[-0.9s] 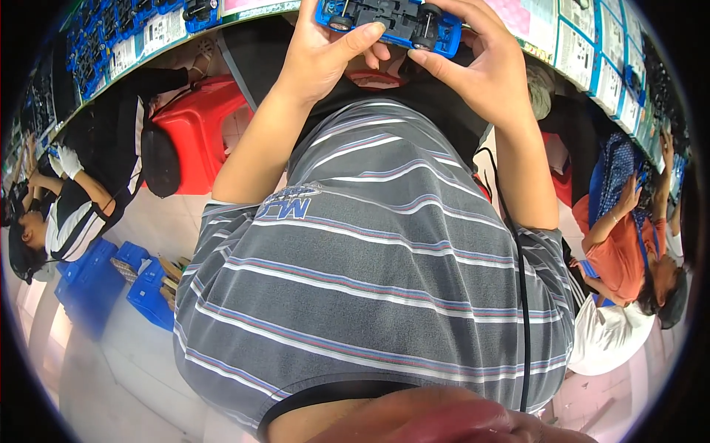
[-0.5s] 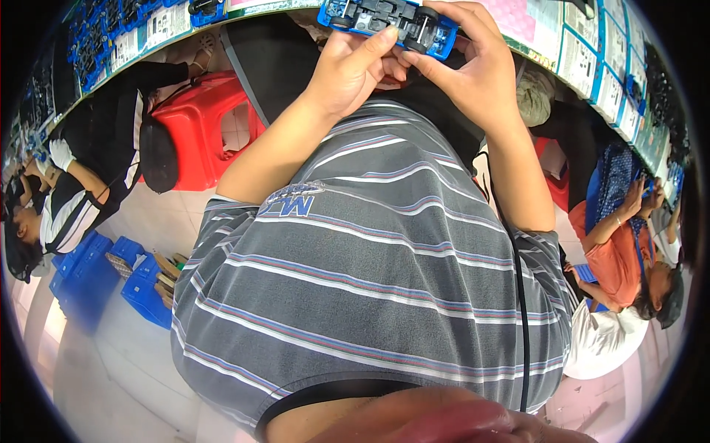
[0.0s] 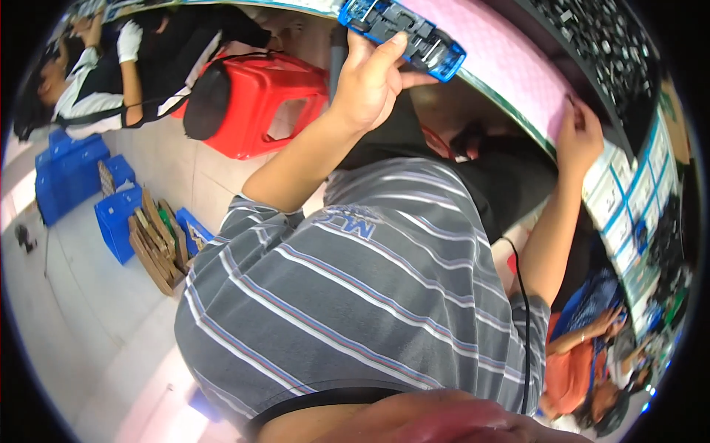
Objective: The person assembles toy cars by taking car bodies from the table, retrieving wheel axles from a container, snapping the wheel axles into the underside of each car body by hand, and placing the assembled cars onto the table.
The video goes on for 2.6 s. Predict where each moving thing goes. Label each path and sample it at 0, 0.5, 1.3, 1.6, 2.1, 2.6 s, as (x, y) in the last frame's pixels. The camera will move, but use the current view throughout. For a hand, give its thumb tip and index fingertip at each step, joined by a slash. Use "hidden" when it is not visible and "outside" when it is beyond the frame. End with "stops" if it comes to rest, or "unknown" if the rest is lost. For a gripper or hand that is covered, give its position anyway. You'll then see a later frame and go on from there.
blue toy car with wheels: (402, 33) (221, 14) (191, 0) hidden hidden hidden
left hand: (402, 36)/(399, 7) (216, 14)/(221, 7) outside outside outside (277, 30)/(269, 24)
right hand: (571, 101)/(577, 101) (566, 103)/(571, 101) (573, 109)/(577, 106) (559, 104)/(567, 97) (578, 124)/(583, 120) (618, 221)/(627, 234)

